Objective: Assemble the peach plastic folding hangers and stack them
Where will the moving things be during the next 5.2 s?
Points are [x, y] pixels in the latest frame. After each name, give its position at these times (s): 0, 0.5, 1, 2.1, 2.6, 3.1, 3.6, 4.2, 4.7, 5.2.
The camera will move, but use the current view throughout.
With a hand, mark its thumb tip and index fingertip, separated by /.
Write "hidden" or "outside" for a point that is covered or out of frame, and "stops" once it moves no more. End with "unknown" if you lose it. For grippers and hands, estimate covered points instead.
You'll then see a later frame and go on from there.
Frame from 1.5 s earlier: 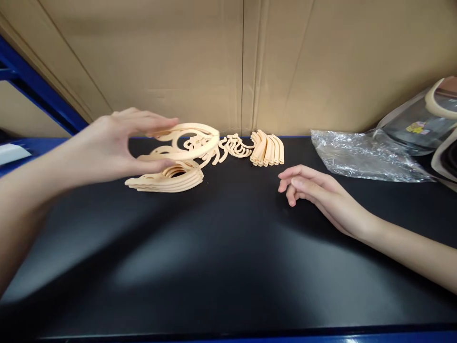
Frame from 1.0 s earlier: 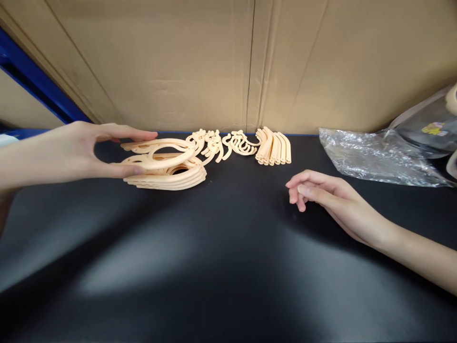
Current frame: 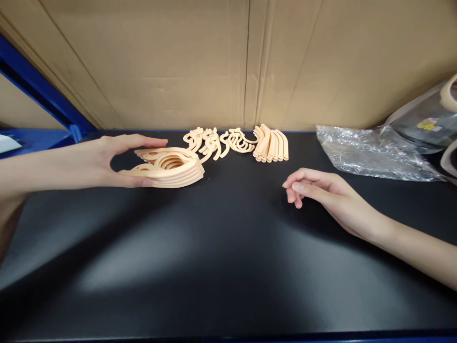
left hand: [156, 178]/[162, 143] [158, 177]/[166, 148] [157, 176]/[165, 144] [145, 182]/[151, 152] [146, 183]/[155, 147] [144, 182]/[155, 146] [147, 183]/[153, 152] [147, 183]/[155, 146] [148, 181]/[155, 143] [151, 181]/[156, 143]

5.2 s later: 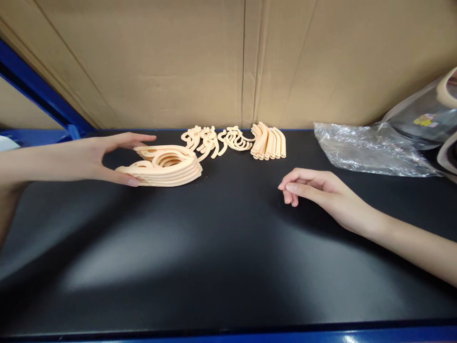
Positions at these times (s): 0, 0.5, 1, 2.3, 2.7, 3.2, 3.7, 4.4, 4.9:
peach notched hanger end piece: hidden hidden hidden hidden hidden [219, 127] [268, 194] [272, 199] [278, 200]
peach notched hanger end piece: hidden hidden hidden hidden hidden [219, 130] [267, 198] [271, 201] [277, 204]
left hand: [146, 177]/[151, 140] [180, 153]/[174, 111] [235, 235]/[252, 214] [230, 239]/[246, 219] [230, 239]/[247, 220] [229, 239]/[247, 220] [232, 203]/[247, 184] [250, 202]/[256, 195] [250, 205]/[261, 200]
right hand: [285, 188]/[281, 193] [283, 187]/[279, 193] [270, 200]/[268, 206] [207, 145]/[211, 132] [210, 147]/[211, 132] [216, 132]/[213, 119] [259, 198]/[256, 172] [272, 197]/[262, 179] [278, 172]/[271, 172]

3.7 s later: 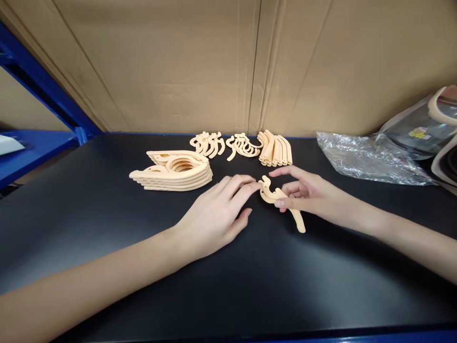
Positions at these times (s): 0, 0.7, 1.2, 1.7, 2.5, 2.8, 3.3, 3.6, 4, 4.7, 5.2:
peach notched hanger end piece: [281, 199] [284, 204] [290, 205] [288, 206] stops
peach notched hanger end piece: [280, 203] [283, 207] [289, 209] [287, 209] stops
peach plastic hanger hook: hidden hidden hidden hidden [247, 148] [250, 195] [250, 218] stops
curved peach hanger arm: hidden hidden hidden hidden hidden hidden hidden [288, 149] [296, 150] [309, 136] [272, 183]
curved peach hanger arm: hidden hidden hidden hidden hidden hidden hidden [290, 147] [297, 147] [310, 132] [273, 178]
left hand: [249, 208]/[263, 189] [265, 207]/[270, 200] [266, 210]/[276, 205] [266, 212]/[272, 198] [252, 186]/[257, 166] [254, 177]/[254, 164] [250, 179]/[252, 181] [250, 186]/[252, 183] [258, 187]/[257, 181] [250, 181]/[250, 174] [247, 182]/[246, 180]
right hand: [275, 202]/[269, 178] [287, 202]/[275, 184] [293, 178]/[283, 178] [262, 143]/[261, 146] [254, 149]/[256, 155] [257, 209]/[262, 212] [294, 156]/[288, 153] [295, 157]/[288, 162] [299, 160]/[300, 156] [328, 146]/[333, 147] [295, 188]/[300, 186]

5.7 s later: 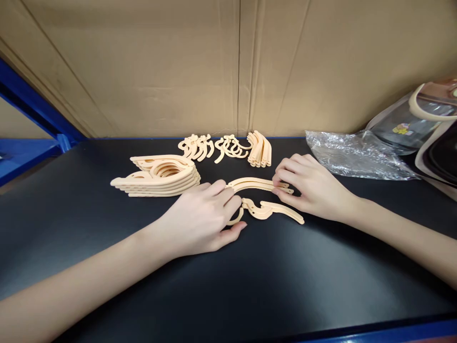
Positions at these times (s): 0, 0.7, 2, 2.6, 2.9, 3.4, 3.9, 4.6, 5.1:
peach notched hanger end piece: [273, 207] [273, 207] [273, 207] [273, 207] [270, 218] [206, 222] [203, 245] [198, 259] [216, 252]
peach plastic hanger hook: [237, 218] [233, 188] [291, 169] [278, 158] [287, 153] [279, 173] stops
curved peach hanger arm: [258, 186] [260, 187] [269, 191] [268, 191] [266, 205] [221, 201] [212, 222] [214, 200] [204, 235]
left hand: [242, 218]/[227, 214] [223, 198]/[210, 216] [239, 198]/[242, 197] [238, 199]/[237, 200] [234, 186]/[231, 184] [212, 162]/[209, 162] [239, 185]/[227, 167] [240, 170]/[242, 176] [224, 251]/[208, 257]
right hand: [276, 189]/[279, 190] [271, 191]/[273, 194] [284, 170]/[272, 168] [282, 175]/[276, 175] [279, 177]/[279, 171] [269, 189]/[267, 184] [265, 195]/[262, 190] stops

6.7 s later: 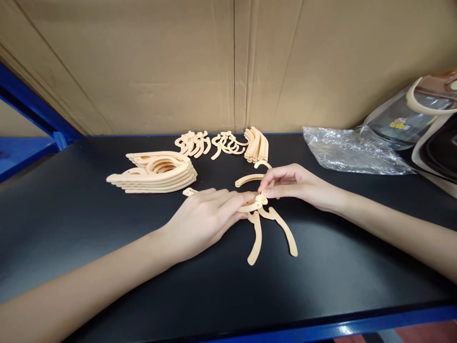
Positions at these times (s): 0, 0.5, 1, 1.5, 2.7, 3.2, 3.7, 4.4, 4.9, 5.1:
peach plastic hanger hook: [270, 172] [274, 175] [275, 170] [274, 170] [274, 171] [274, 171] [273, 170] [239, 169] [231, 170] [229, 169]
curved peach hanger arm: [228, 205] [233, 203] [231, 202] [228, 202] [221, 201] [222, 202] [223, 204] [207, 238] [203, 237] [201, 238]
left hand: [249, 213]/[253, 199] [246, 209]/[257, 191] [244, 208]/[258, 186] [241, 209]/[257, 193] [240, 205]/[252, 195] [238, 204]/[249, 189] [241, 207]/[253, 190] [244, 213]/[247, 193] [242, 202]/[240, 198] [239, 194]/[239, 196]
right hand: [263, 196]/[259, 195] [263, 188]/[259, 188] [266, 188]/[261, 182] [263, 193]/[258, 190] [258, 192]/[255, 194] [258, 193]/[255, 195] [256, 194]/[255, 196] [267, 182]/[253, 179] [265, 177]/[263, 181] [266, 178]/[262, 183]

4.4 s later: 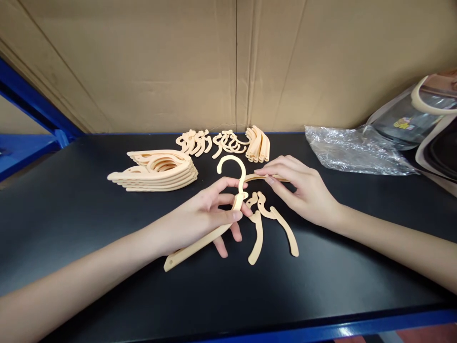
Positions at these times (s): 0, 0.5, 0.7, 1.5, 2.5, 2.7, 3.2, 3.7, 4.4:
peach plastic hanger hook: [241, 168] [233, 169] [231, 168] [236, 169] [237, 165] [238, 164] [234, 164] [252, 173] [250, 170]
curved peach hanger arm: [208, 237] [204, 236] [203, 237] [204, 231] [202, 229] [202, 226] [206, 222] [191, 206] [202, 203]
curved peach hanger arm: [264, 176] [266, 177] [266, 177] [268, 196] [268, 202] [268, 202] [268, 205] [264, 195] [258, 182]
left hand: [246, 212]/[249, 192] [244, 201]/[241, 197] [240, 193]/[240, 195] [238, 189]/[246, 199] [241, 196]/[246, 204] [240, 197]/[249, 205] [240, 198]/[246, 208] [241, 211]/[220, 220] [248, 216]/[246, 205]
right hand: [269, 181]/[255, 178] [267, 176]/[265, 180] [268, 177]/[264, 182] [257, 201]/[255, 196] [258, 205]/[257, 199] [258, 205]/[258, 202] [258, 204]/[254, 201] [257, 202]/[264, 194] [259, 205]/[252, 194]

